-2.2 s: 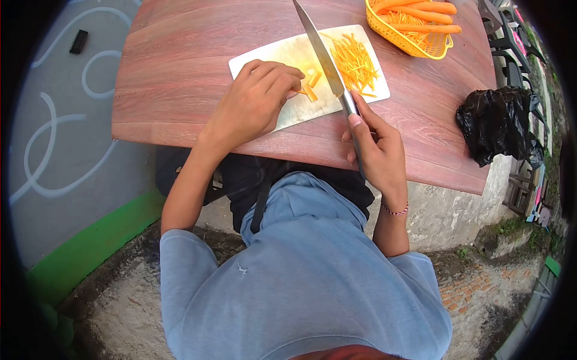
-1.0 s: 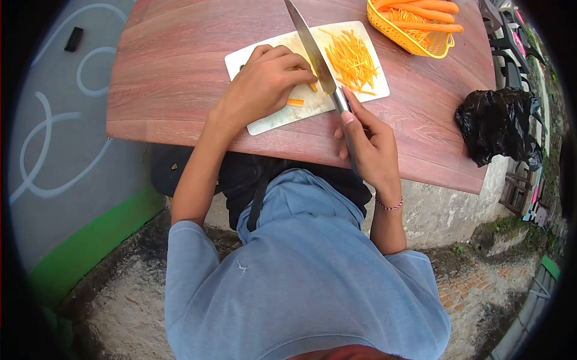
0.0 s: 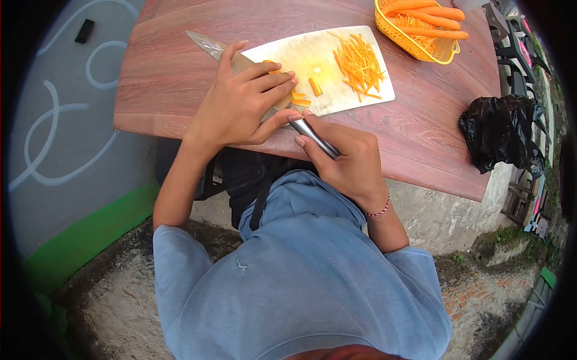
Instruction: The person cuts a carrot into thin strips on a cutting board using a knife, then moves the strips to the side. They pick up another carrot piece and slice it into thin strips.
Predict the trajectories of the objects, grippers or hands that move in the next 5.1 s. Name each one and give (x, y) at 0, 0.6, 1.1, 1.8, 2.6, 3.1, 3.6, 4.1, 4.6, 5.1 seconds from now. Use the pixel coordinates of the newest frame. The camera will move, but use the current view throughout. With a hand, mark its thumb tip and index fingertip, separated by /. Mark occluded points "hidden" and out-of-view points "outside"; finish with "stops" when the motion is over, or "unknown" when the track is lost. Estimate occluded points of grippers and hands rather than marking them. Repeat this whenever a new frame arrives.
steel kitchen knife: (275, 102) (281, 96) (333, 96) stops
left hand: (291, 112)/(293, 82) (301, 109)/(294, 77) (306, 99)/(301, 81) (312, 101)/(305, 83) (317, 94)/(312, 80) (316, 94)/(314, 81) (315, 95)/(312, 83) (316, 93)/(310, 83) (316, 93)/(309, 80) (315, 90)/(310, 74)
right hand: (303, 140)/(303, 112) (306, 137)/(307, 111) (347, 134)/(346, 113) stops

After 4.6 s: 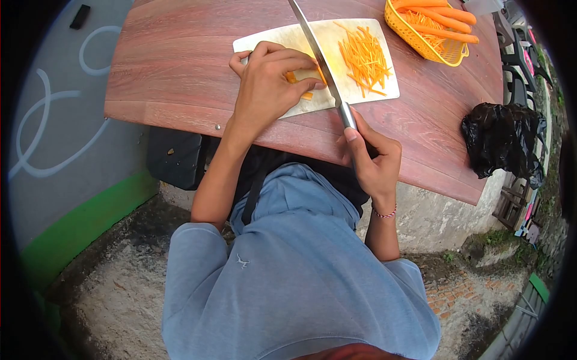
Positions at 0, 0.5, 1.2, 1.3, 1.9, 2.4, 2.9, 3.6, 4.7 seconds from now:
steel kitchen knife: (334, 88) (335, 86) (339, 85) (338, 85) (349, 86) (347, 85) (350, 83) (355, 82) hidden
left hand: (319, 85)/(311, 71) (317, 82)/(313, 64) (320, 89)/(317, 64) (322, 92)/(318, 66) (311, 82)/(313, 75) (305, 74)/(310, 70) (301, 69)/(311, 68) (302, 65)/(313, 65) (320, 83)/(315, 72)
right hand: (345, 131)/(347, 108) (347, 130)/(347, 107) (350, 130)/(350, 106) (350, 130)/(349, 106) (363, 129)/(361, 105) (358, 129)/(360, 102) (370, 128)/(368, 100) (367, 125)/(367, 99) unknown

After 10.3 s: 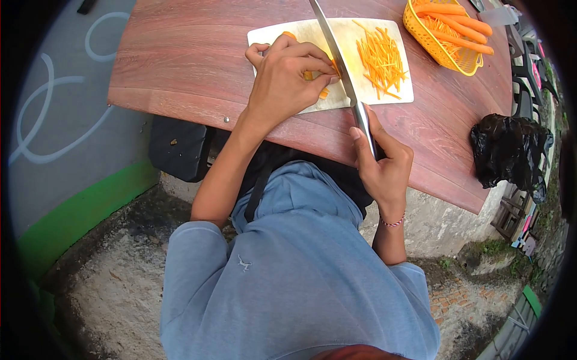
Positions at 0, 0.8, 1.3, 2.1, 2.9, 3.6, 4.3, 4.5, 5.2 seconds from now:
steel kitchen knife: (348, 86) (348, 87) (345, 79) (347, 85) (355, 88) (341, 77) (324, 80) (360, 77) (359, 81)
short carrot slab: hidden hidden hidden hidden (315, 64) (315, 64) (315, 64) (315, 64) (330, 67)
left hand: (333, 79)/(329, 77) (334, 78)/(330, 75) (333, 79)/(327, 71) (324, 76)/(319, 63) (296, 86)/(293, 70) (297, 80)/(294, 71) (336, 102)/(329, 54) (280, 81)/(283, 49) (335, 85)/(329, 58)
right hand: (353, 132)/(360, 120) (357, 129)/(365, 109) (350, 120)/(359, 96) (360, 141)/(359, 112) (388, 130)/(352, 115) (354, 133)/(352, 108) (342, 144)/(350, 106) (362, 136)/(374, 104) (368, 131)/(370, 106)

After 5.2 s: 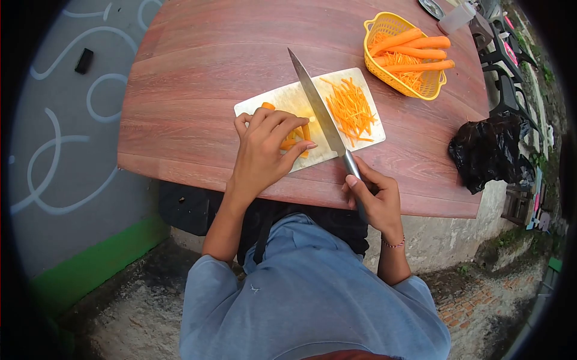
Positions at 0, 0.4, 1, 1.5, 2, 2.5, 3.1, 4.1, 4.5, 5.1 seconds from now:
steel kitchen knife: (333, 136) (328, 132) (333, 134) (325, 130) (325, 130) (322, 136) (314, 117) (313, 131) (308, 113) (317, 132)
left hand: (311, 146)/(302, 124) (311, 143)/(313, 123) (316, 140)/(307, 128) (308, 137)/(305, 124) stops
right hand: (346, 179)/(346, 155) (342, 175)/(345, 152) (343, 175)/(345, 152) (338, 168)/(338, 146) (339, 170)/(338, 148) (336, 175)/(337, 157) (328, 152)/(329, 135) (325, 170)/(329, 152) (322, 147)/(324, 129) (329, 169)/(331, 148)

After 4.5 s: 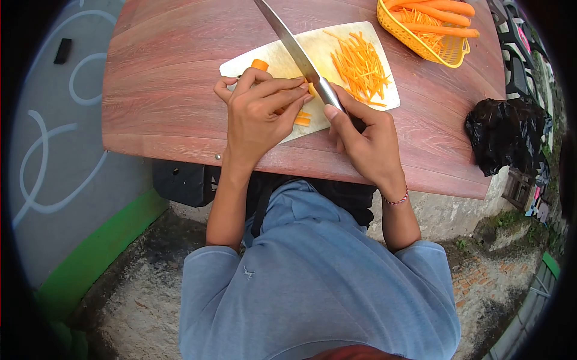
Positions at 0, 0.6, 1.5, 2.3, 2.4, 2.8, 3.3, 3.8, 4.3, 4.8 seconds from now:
steel kitchen knife: (309, 70) (320, 93) (310, 80) (319, 92) (319, 93) (316, 98) (313, 92) (305, 68) (321, 89) (272, 107)
left hand: (306, 99)/(303, 90) (305, 97)/(302, 89) (305, 97)/(303, 90) (304, 97)/(300, 91) (300, 99)/(301, 87) (299, 99)/(301, 88) (298, 98)/(301, 87) (304, 99)/(301, 90) (303, 101)/(304, 92) (274, 136)/(271, 114)
right hand: (327, 111)/(329, 90) (335, 138)/(337, 113) (323, 123)/(328, 99) (334, 137)/(334, 107) (333, 140)/(335, 113) (328, 144)/(333, 122) (324, 138)/(330, 113) (323, 111)/(326, 90) (339, 138)/(340, 108) (310, 166)/(307, 131)

